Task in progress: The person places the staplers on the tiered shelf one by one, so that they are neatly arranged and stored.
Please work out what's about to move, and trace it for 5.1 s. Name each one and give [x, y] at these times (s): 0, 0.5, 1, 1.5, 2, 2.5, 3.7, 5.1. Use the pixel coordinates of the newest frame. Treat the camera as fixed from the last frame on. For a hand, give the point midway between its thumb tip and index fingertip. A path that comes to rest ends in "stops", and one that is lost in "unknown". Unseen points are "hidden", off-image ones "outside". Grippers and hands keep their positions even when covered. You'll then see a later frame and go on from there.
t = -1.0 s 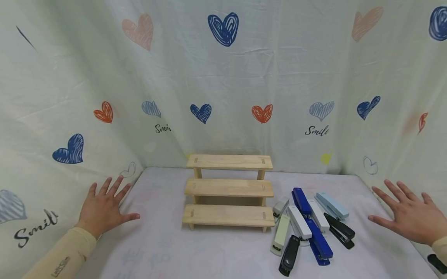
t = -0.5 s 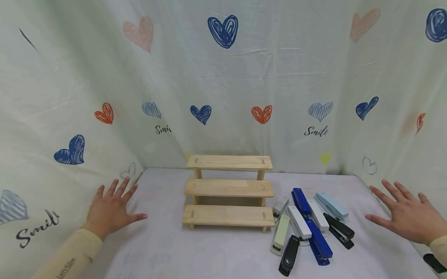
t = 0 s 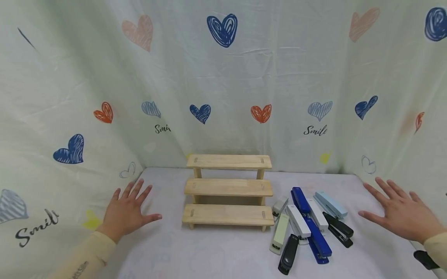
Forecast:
left hand: [152, 204] [176, 208] [192, 213] [186, 202] [191, 190] stops
right hand: [364, 200] [359, 200] [355, 205] [353, 211] [348, 218] [341, 228] [339, 229] [338, 231]

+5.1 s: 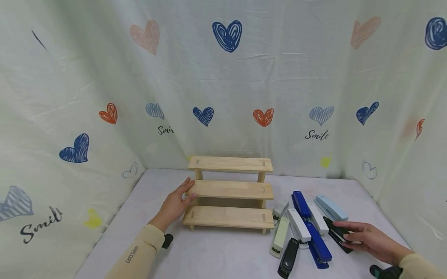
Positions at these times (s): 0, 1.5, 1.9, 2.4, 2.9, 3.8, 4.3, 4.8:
black stapler: [338, 234] [295, 177] [241, 162] [221, 163] [213, 161] [208, 160] stops
right hand: [339, 235] [299, 174] [241, 156] [218, 155] [209, 155] [204, 154] [248, 167] [331, 190]

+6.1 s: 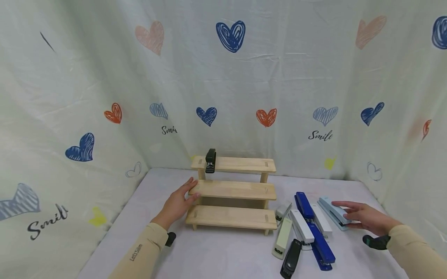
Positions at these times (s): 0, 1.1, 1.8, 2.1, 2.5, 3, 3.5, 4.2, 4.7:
light blue stapler: [335, 213] [334, 213] [335, 213] [335, 213] [336, 213] [335, 211] [332, 204] [316, 182] [286, 164]
right hand: [339, 212] [337, 214] [337, 214] [337, 214] [338, 213] [337, 210] [335, 203] [318, 181] [287, 162]

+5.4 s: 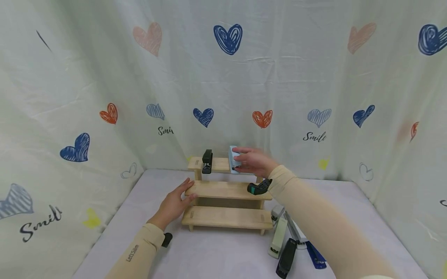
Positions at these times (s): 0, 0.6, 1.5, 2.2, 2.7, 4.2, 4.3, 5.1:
right hand: [231, 154] [225, 156] [224, 156] [236, 155] [291, 171] [314, 216] stops

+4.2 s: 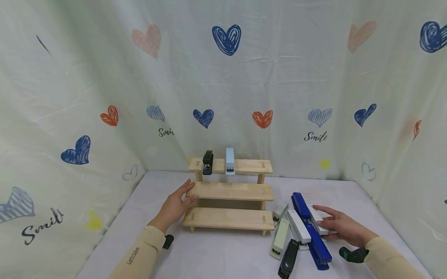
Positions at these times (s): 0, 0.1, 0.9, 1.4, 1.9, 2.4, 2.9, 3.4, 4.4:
white stapler: [317, 219] [317, 219] [317, 219] [317, 220] [318, 220] [318, 220] [321, 219] [312, 183] [254, 163]

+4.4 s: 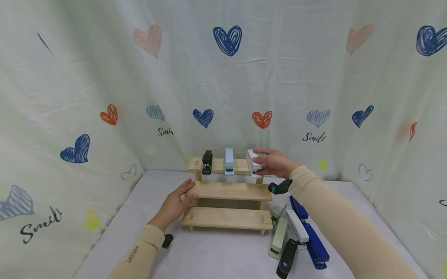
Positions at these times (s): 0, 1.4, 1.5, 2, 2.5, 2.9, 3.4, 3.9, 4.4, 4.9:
right hand: [251, 156] [252, 156] [252, 156] [252, 157] [252, 157] [253, 157] [283, 175] [316, 227] [315, 241] [314, 241]

